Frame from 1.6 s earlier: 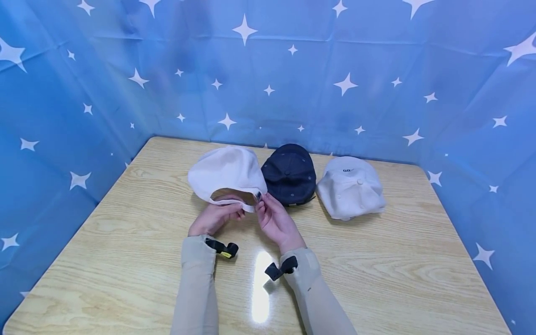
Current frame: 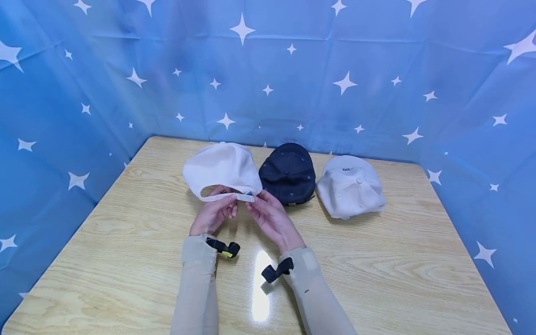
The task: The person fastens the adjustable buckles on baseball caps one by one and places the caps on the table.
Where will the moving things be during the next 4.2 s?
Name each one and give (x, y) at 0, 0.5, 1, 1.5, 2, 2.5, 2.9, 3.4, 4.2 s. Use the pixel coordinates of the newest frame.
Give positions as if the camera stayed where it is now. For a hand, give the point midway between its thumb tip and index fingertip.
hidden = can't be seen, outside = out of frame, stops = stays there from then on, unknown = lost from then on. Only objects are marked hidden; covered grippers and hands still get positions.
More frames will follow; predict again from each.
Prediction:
left hand: (240, 196) (241, 198) (251, 199) (250, 200) (248, 199) (243, 197) (245, 196) stops

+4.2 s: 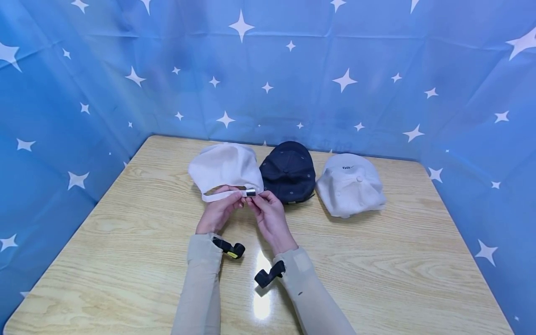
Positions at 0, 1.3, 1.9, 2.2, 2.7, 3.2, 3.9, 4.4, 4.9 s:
left hand: (247, 194) (247, 194) (244, 191) (242, 192) (240, 192) (242, 192) (240, 192) stops
right hand: (262, 196) (259, 193) (255, 192) stops

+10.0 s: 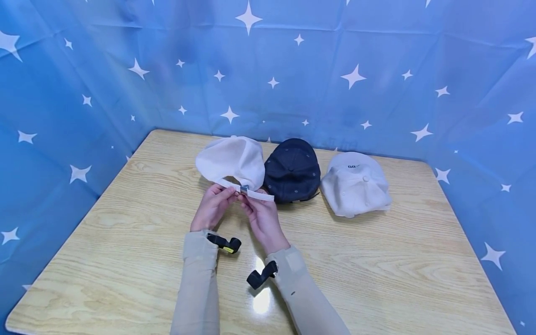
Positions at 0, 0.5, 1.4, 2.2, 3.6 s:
white baseball cap: (230, 161) (232, 161) (229, 160) (230, 161) (225, 171)
left hand: (241, 189) (244, 191) (242, 190) (244, 190) (204, 171)

